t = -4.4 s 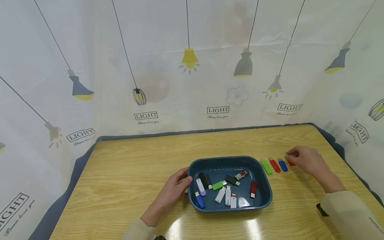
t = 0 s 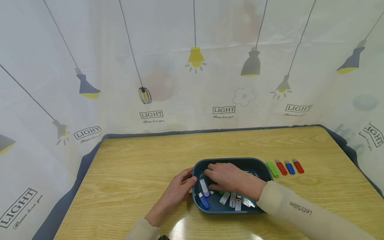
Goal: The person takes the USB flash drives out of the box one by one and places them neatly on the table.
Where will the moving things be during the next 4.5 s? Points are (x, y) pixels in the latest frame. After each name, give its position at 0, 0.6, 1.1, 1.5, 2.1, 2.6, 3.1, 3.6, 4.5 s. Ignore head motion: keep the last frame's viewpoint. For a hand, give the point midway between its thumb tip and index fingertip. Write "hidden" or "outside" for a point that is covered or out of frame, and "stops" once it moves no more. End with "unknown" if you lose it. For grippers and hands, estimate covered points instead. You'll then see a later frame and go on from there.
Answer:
black capped USB flash drive: hidden hidden hidden (209, 180) (213, 176) (216, 173) (238, 154) (272, 151) (303, 156)
right hand: (208, 179) (207, 179) (207, 180) (208, 178) (211, 177) (215, 172) (235, 155) (266, 153) (298, 155)

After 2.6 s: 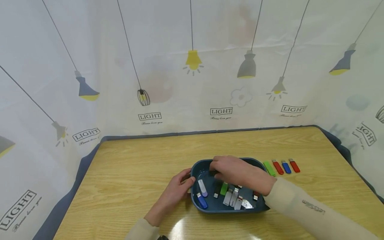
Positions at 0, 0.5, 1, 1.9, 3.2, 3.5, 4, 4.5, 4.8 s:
black capped USB flash drive: (214, 173) (235, 154) (268, 151) (299, 156) (302, 163) stops
right hand: (213, 172) (232, 155) (263, 153) (294, 155) (297, 161) (296, 163) (296, 163) (296, 162) (296, 157)

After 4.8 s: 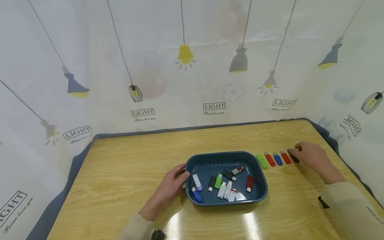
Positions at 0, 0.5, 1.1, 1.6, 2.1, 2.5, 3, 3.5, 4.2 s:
black USB flash drive with exposed plug: (229, 175) (229, 175) (229, 175) (228, 175) hidden hidden hidden hidden (238, 162)
right hand: (287, 150) (267, 139) (231, 160) (223, 166) (223, 171) (225, 171) (225, 171) (226, 169) (235, 163)

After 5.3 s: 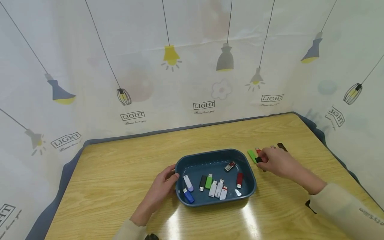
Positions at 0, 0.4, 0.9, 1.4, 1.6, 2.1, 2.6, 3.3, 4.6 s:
black USB flash drive with exposed plug: (260, 161) (262, 166) (262, 169) (262, 169) (262, 169) (263, 173) stops
right hand: (257, 161) (258, 166) (259, 171) (259, 171) (259, 171) (257, 161) (232, 158) (217, 169) (222, 170)

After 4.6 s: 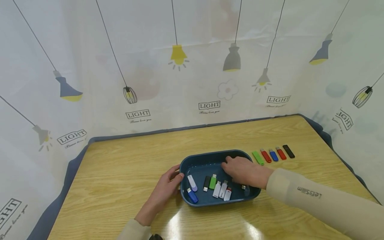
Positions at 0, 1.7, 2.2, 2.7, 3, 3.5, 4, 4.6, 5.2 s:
red and silver swivel USB flash drive: hidden (229, 162) (234, 159) (249, 156) (259, 157) (277, 163) (277, 168) (278, 173) (278, 173)
right hand: (227, 170) (227, 163) (230, 160) (244, 157) (253, 157) (271, 163) (271, 168) (274, 163) (274, 169)

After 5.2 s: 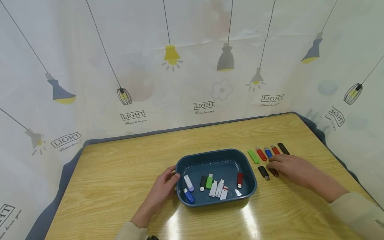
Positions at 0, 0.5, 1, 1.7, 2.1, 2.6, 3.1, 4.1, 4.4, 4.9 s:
right hand: (269, 167) (270, 171) (269, 170) (261, 165) (254, 170) (255, 170) (258, 172) (257, 161) (247, 156) (218, 156)

